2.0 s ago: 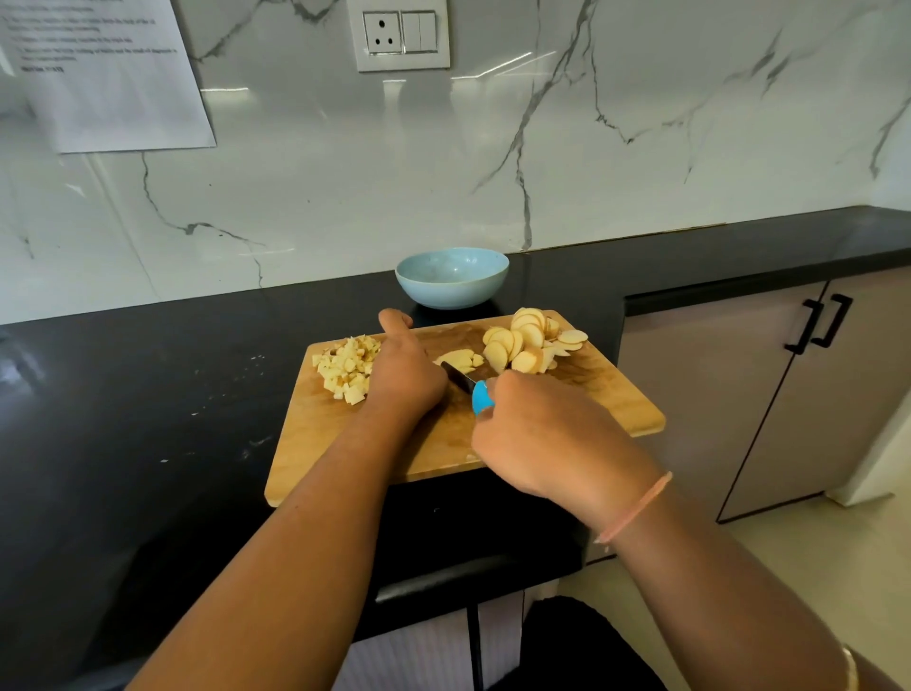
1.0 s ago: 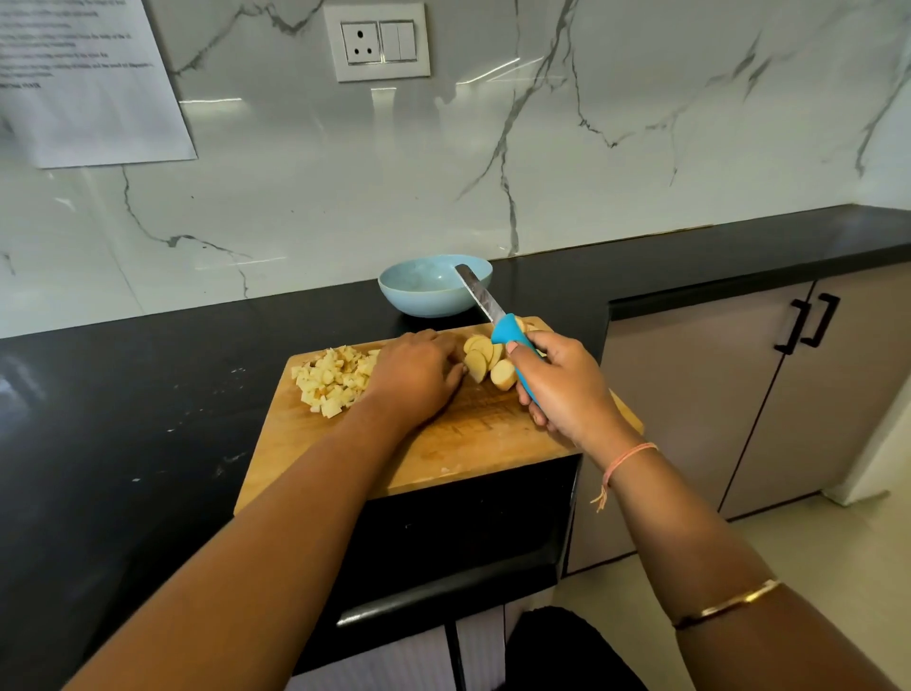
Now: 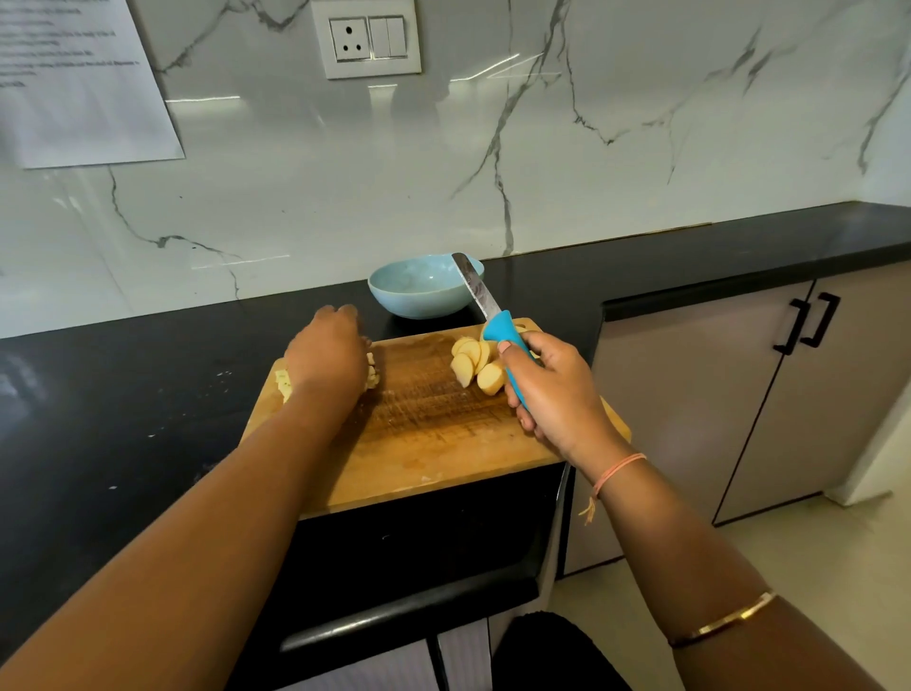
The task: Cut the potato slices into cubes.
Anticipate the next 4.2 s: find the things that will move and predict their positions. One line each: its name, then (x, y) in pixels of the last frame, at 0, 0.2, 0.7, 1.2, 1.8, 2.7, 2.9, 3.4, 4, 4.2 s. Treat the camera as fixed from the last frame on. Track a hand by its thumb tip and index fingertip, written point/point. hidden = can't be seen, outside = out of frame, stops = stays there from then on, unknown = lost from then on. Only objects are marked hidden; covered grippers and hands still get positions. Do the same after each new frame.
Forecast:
knife with blue handle: (498, 323) (499, 323) (500, 323) (491, 328) (473, 364) (466, 405) (470, 400) (441, 381) (449, 405) (465, 417)
oval potato slice: (461, 369) (461, 369) (459, 366) (421, 365) (412, 384) (417, 378) stops
left hand: (360, 331)/(351, 323) (355, 320)/(350, 320) (481, 368)/(447, 366) (409, 350)/(395, 362) (407, 375)/(403, 356) (417, 372)/(410, 370) (406, 369)/(413, 367) (401, 369)/(386, 335) stops
right hand: (504, 334)/(494, 339) (504, 333)/(494, 337) (503, 333)/(497, 332) (495, 338)/(488, 345) (472, 368)/(469, 369) (471, 417)/(466, 396) (475, 407)/(470, 389) (440, 385)/(443, 371) (448, 420)/(447, 391) (465, 426)/(461, 405)

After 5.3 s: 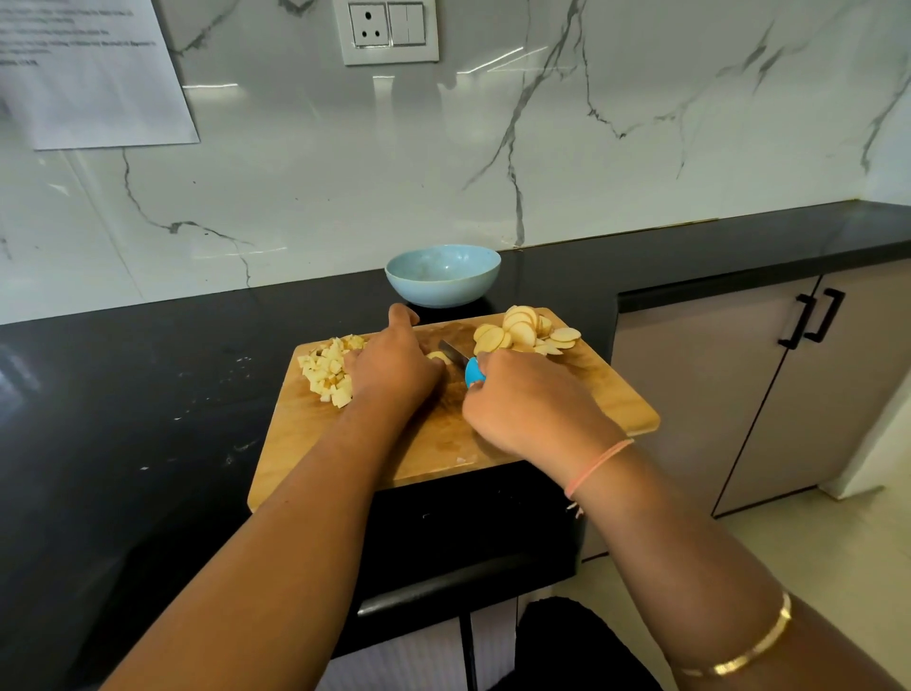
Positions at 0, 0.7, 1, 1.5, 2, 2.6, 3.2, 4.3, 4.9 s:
knife with blue handle: (473, 370) (464, 371) (468, 395) (454, 376) (476, 388) (480, 397) (551, 307) stops
left hand: (437, 357)/(414, 314) (429, 365)/(407, 315) (426, 362)/(413, 321) (411, 365)/(391, 314) (410, 368)/(393, 314) (407, 362)/(393, 309) (452, 344)/(452, 335) (441, 354)/(433, 358) (412, 348)/(413, 355)
right hand: (468, 379)/(468, 363) (459, 379)/(459, 360) (464, 411)/(462, 389) (446, 389)/(448, 367) (469, 397)/(469, 364) (485, 409)/(477, 385) (550, 319)/(551, 316) (548, 321)/(554, 333) (548, 321)/(554, 329)

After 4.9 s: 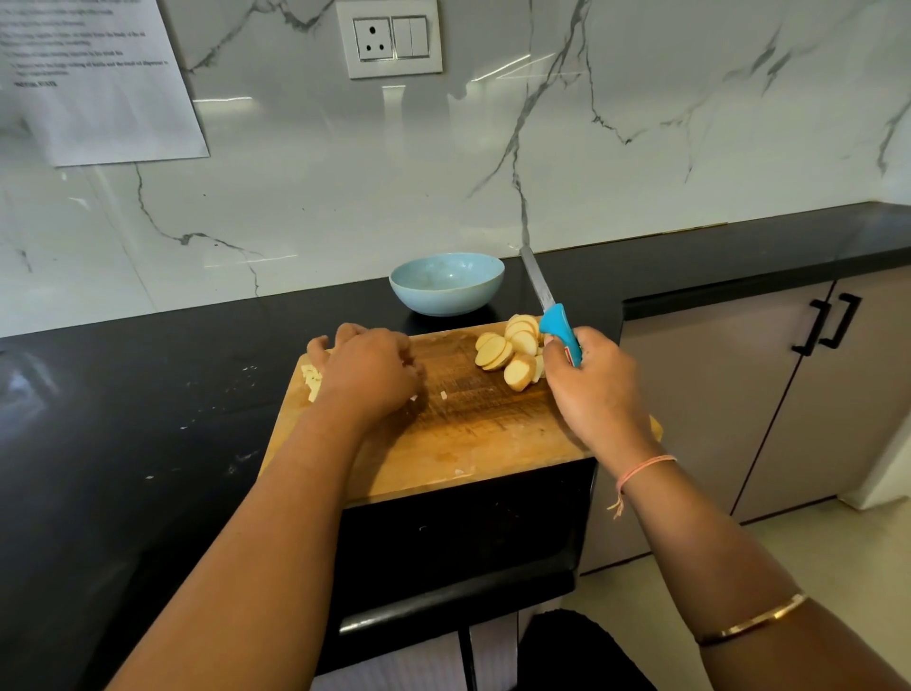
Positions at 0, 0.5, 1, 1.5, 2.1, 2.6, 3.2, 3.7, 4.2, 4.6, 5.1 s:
knife with blue handle: (554, 318) (555, 318) (556, 316) (552, 317) (549, 316) (539, 329) (495, 377) (515, 401) (496, 401) (487, 377) (504, 411)
round potato slice: (490, 346) (490, 346) (490, 346) (492, 344) (474, 359) (458, 373) stops
left hand: (413, 358)/(415, 364) (407, 369)/(400, 364) (382, 342)/(392, 342) (474, 354)/(500, 315) (470, 332)/(482, 316) (459, 386)/(461, 347) (461, 380)/(448, 351) (453, 373)/(442, 349) (450, 379)/(439, 351) (444, 373)/(436, 346) (441, 371)/(433, 346)
right hand: (549, 330)/(555, 339) (550, 329)/(554, 340) (550, 329)/(556, 340) (548, 329)/(552, 344) (546, 331)/(552, 345) (534, 339)/(536, 323) (492, 383)/(490, 367) (512, 409)/(506, 383) (499, 415)/(489, 393) (486, 387)/(482, 368) (509, 427)/(500, 403)

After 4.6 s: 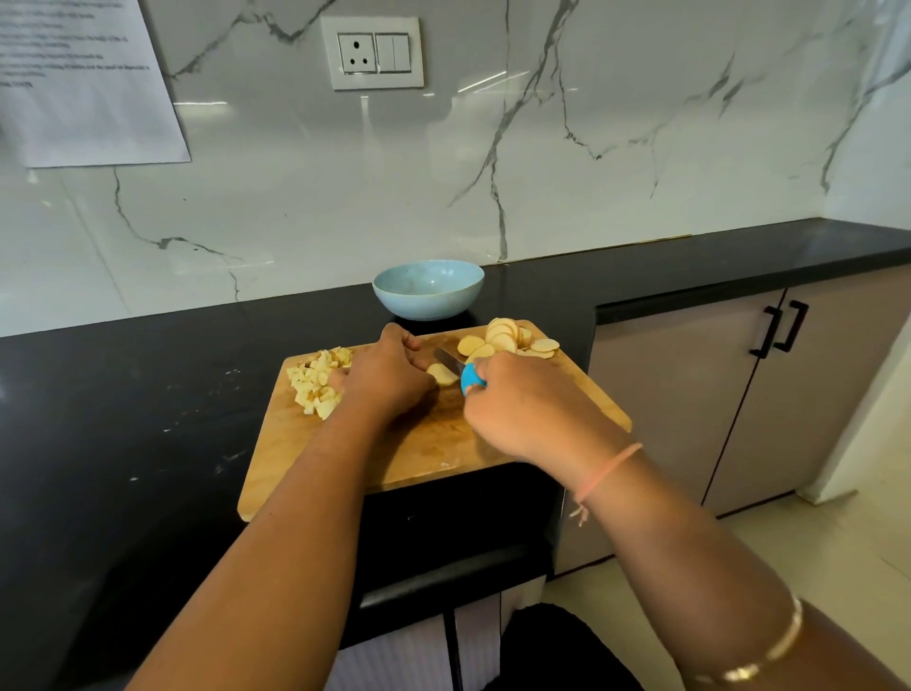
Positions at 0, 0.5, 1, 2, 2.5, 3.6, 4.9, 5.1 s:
knife with blue handle: (470, 376) (486, 407) (523, 379) (472, 397) (466, 383) (457, 385) (506, 337) (509, 335)
left hand: (428, 375)/(419, 349) (425, 373)/(416, 349) (462, 361)/(426, 340) (424, 370)/(422, 379) (425, 375)/(424, 387) (419, 379)/(417, 361) (458, 367)/(451, 362) (431, 375)/(420, 378)
right hand: (469, 384)/(465, 368) (492, 422)/(482, 400) (521, 383)/(510, 358) (467, 413)/(463, 381) (463, 387)/(461, 369) (455, 396)/(449, 375) (507, 345)/(508, 345) (509, 343)/(512, 346)

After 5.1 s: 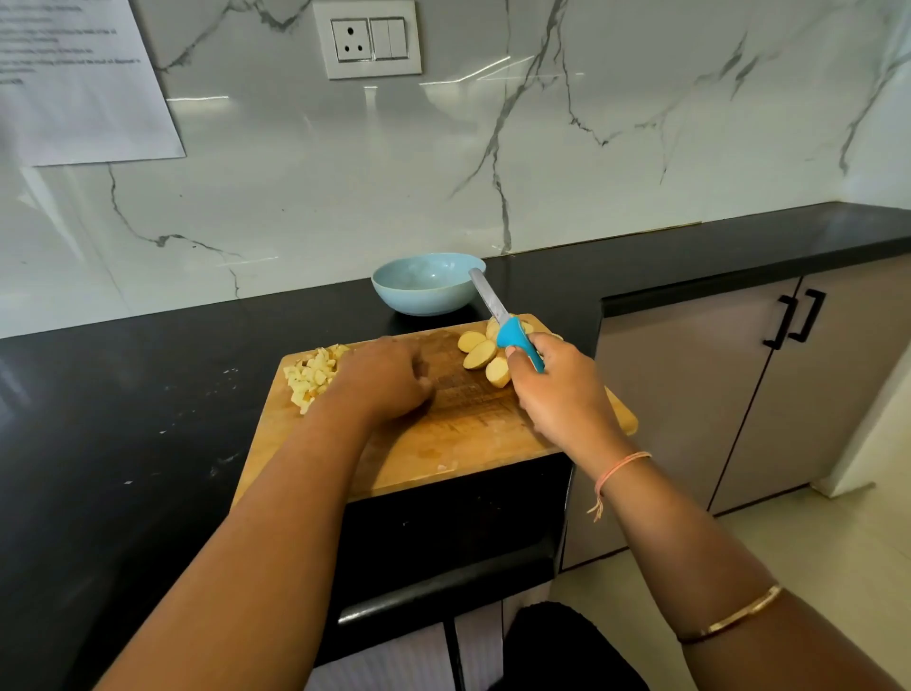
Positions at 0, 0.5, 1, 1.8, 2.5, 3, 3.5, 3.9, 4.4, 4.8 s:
knife with blue handle: (510, 331) (512, 331) (514, 329) (514, 327) (464, 371) (448, 371) (461, 381) (441, 376) (488, 379) (481, 374)
small round potato slice: (471, 341) (471, 341) (471, 341) (457, 339) (421, 369) (423, 369) (422, 370) (419, 371) (428, 361) (423, 362)
left hand: (430, 372)/(418, 376) (355, 368)/(369, 357) (377, 340)/(396, 316) (451, 332)/(447, 324) (417, 373)/(411, 338) (416, 366)/(404, 345) (399, 358)/(396, 345) (396, 359)/(392, 342) (446, 349)/(405, 336) (426, 364)/(408, 335)
right hand: (509, 340)/(513, 342) (510, 340)/(512, 344) (512, 338)/(514, 347) (513, 339)/(517, 348) (459, 374)/(455, 345) (442, 380)/(443, 358) (459, 387)/(451, 364) (436, 390)/(435, 364) (487, 387)/(473, 361) (480, 375)/(472, 338)

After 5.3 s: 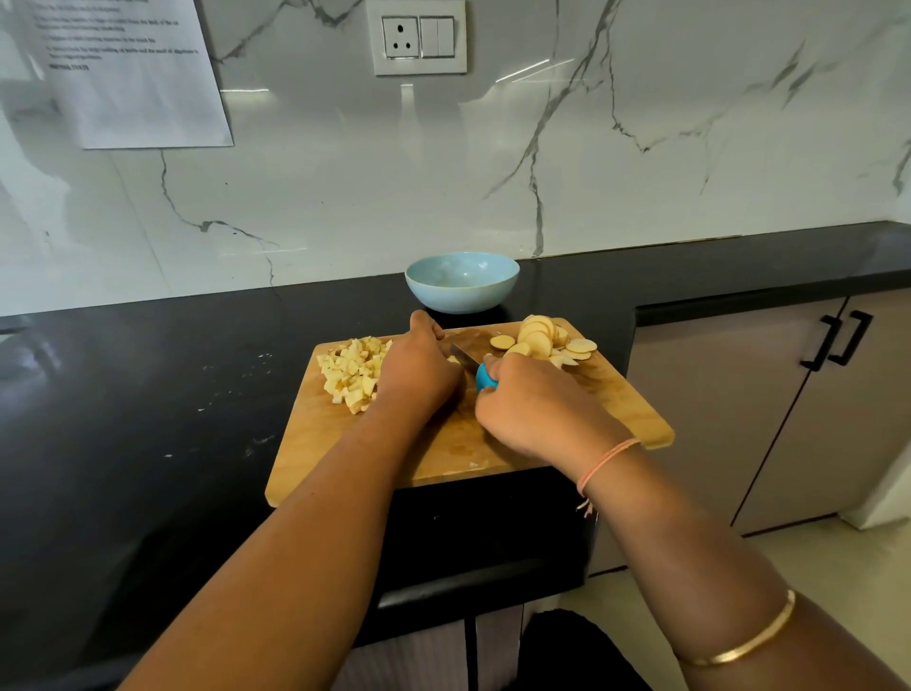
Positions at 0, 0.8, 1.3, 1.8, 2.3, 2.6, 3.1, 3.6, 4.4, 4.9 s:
knife with blue handle: (483, 375) (478, 379) (510, 403) (542, 369) (553, 316) (551, 322) (550, 322) (535, 329) (507, 372) (500, 377)
left hand: (448, 364)/(439, 331) (430, 357)/(426, 331) (439, 361)/(435, 324) (458, 348)/(451, 359) (411, 332)/(410, 334) (490, 338)/(488, 315) (495, 331)/(492, 327) (465, 347)/(457, 340) (463, 356)/(453, 350) (460, 356)/(449, 354)
right hand: (478, 390)/(476, 356) (475, 389)/(471, 349) (512, 409)/(498, 362) (540, 374)/(535, 331) (555, 323)/(545, 315) (557, 326)/(546, 323) (557, 330)/(542, 333) (539, 338)/(533, 334) (499, 372)/(504, 345) (489, 387)/(493, 358)

